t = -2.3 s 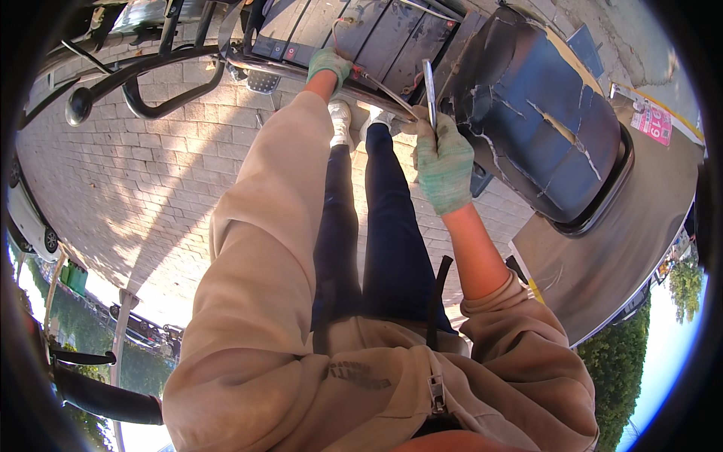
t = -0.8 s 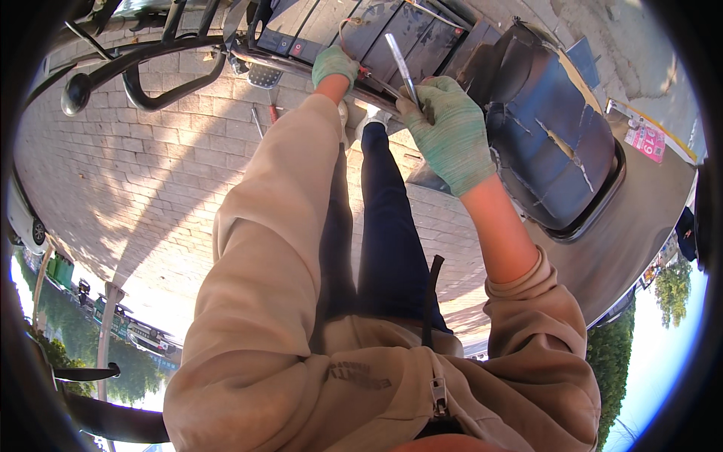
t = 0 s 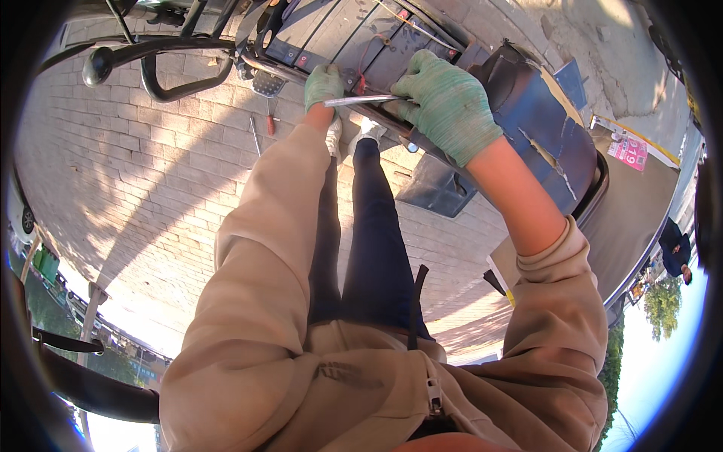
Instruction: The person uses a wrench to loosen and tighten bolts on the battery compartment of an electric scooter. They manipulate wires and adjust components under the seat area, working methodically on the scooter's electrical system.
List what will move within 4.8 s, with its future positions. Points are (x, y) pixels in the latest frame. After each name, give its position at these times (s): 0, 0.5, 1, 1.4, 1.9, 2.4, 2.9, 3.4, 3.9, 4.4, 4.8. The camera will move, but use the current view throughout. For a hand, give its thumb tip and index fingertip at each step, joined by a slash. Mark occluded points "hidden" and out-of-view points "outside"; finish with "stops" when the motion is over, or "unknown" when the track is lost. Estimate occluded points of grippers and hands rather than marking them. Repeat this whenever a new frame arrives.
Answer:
metal T-handle socket wrench: (386, 99) (393, 79) (369, 77) (404, 89) (371, 89) (377, 111) (355, 93) (369, 92) (368, 104) (359, 111) (365, 105)
left hand: (337, 69)/(333, 72) (353, 158)/(362, 162) (365, 179)/(375, 181) (364, 185)/(375, 188) (360, 180)/(370, 185) (336, 121)/(358, 131) (331, 102)/(345, 96) (338, 91)/(351, 91) (364, 87)/(374, 96) (358, 86)/(362, 90) (351, 93)/(356, 100)
right hand: (398, 104)/(396, 85) (392, 97)/(383, 76) (375, 88)/(377, 71) (392, 70)/(402, 49) (375, 102)/(404, 102) (384, 86)/(368, 108) (366, 100)/(379, 91) (381, 83)/(367, 86) (362, 116)/(372, 112) (363, 89)/(382, 72) (356, 128)/(362, 115)

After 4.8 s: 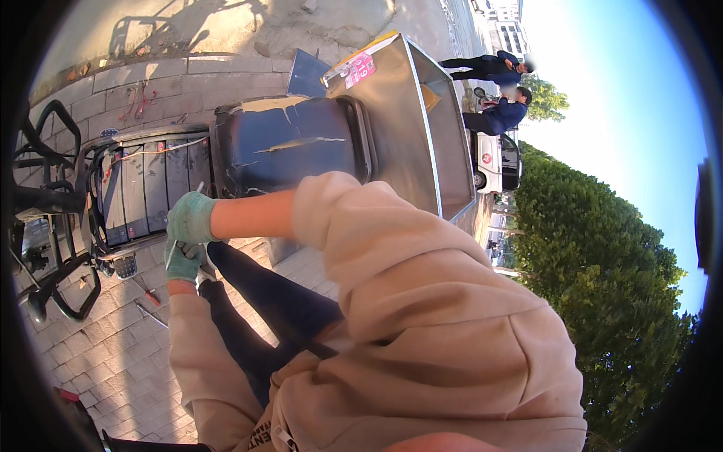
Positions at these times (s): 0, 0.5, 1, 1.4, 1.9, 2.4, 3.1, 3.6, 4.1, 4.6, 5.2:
metal T-handle socket wrench: (183, 226) (180, 215) (196, 219) (186, 221) (194, 211) (200, 215) (205, 204) (201, 200) (202, 202) (192, 204) (209, 202)
left hand: (172, 227)/(177, 228) (172, 214)/(181, 207) (180, 211)/(186, 219) (179, 212)/(185, 211) (178, 210)/(186, 213) (182, 206)/(190, 212) (186, 203)/(192, 208) (185, 200)/(193, 205) (188, 202)/(192, 204) (183, 201)/(190, 203) (187, 205)/(195, 207)
right hand: (188, 243)/(185, 234) (190, 231)/(184, 212) (181, 213)/(188, 219) (189, 230)/(182, 210) (195, 228)/(184, 219) (201, 214)/(190, 200) (190, 207)/(192, 199) (187, 199)/(193, 202) (190, 212)/(191, 195) (191, 211)/(190, 203) (202, 208)/(198, 203)

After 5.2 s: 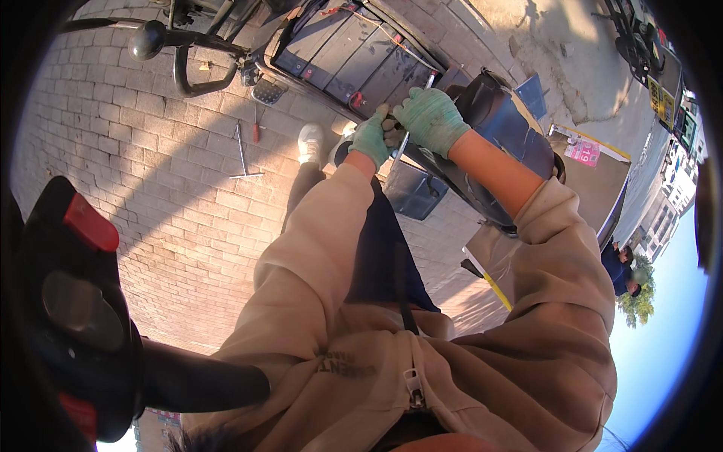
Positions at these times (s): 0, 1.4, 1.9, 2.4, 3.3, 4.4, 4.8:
metal T-handle socket wrench: (410, 124) (403, 131) (359, 148) (308, 188) (309, 192) (326, 197) (335, 194)
short red battery jumper wire: hidden hidden (378, 90) (356, 97) (352, 96) (368, 83) (374, 86)
left hand: (383, 104)/(389, 113) (395, 155)/(396, 160) (346, 150)/(360, 150) (300, 190)/(307, 194) (301, 192)/(310, 198) (326, 199)/(329, 211) (332, 197)/(332, 205)
right hand: (406, 125)/(405, 117) (418, 123)/(419, 117) (377, 167)/(377, 160) (359, 99)/(359, 91) (349, 102)/(351, 97) (366, 79)/(359, 88) (370, 85)/(363, 92)

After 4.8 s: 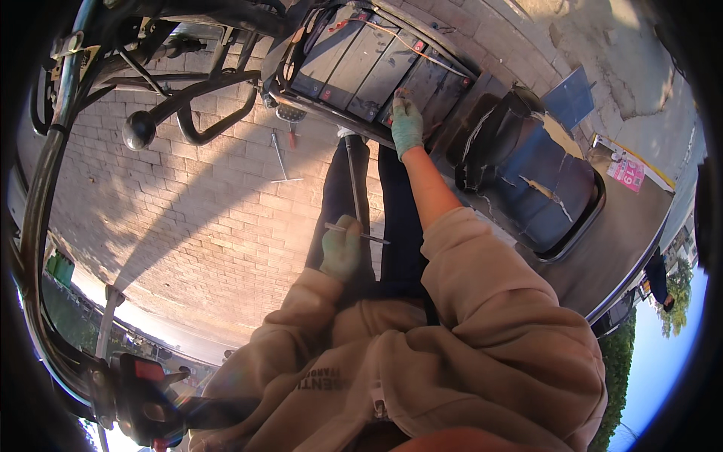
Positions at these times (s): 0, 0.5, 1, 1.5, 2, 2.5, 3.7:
metal T-handle socket wrench: (359, 220) (345, 221) (343, 219) (344, 209) (331, 213) (327, 258) (305, 287)
green and grey lead-acid battery: (432, 95) (428, 99) (430, 96) (425, 139) (384, 181) (365, 232) (311, 203)
short red battery jumper wire: (398, 103) (400, 113) (426, 125) (447, 177) (377, 230) (343, 259) (313, 212)
left hand: (355, 224)/(357, 229) (344, 224)/(346, 230) (343, 221)/(344, 229) (344, 210)/(347, 218) (326, 215)/(331, 221) (314, 259)/(325, 262) (298, 292)/(308, 292)
right hand: (396, 98)/(389, 105) (396, 106)/(390, 110) (430, 113)/(423, 118) (458, 159)/(447, 175) (370, 221)/(366, 231) (345, 242)/(345, 247) (316, 199)/(320, 204)

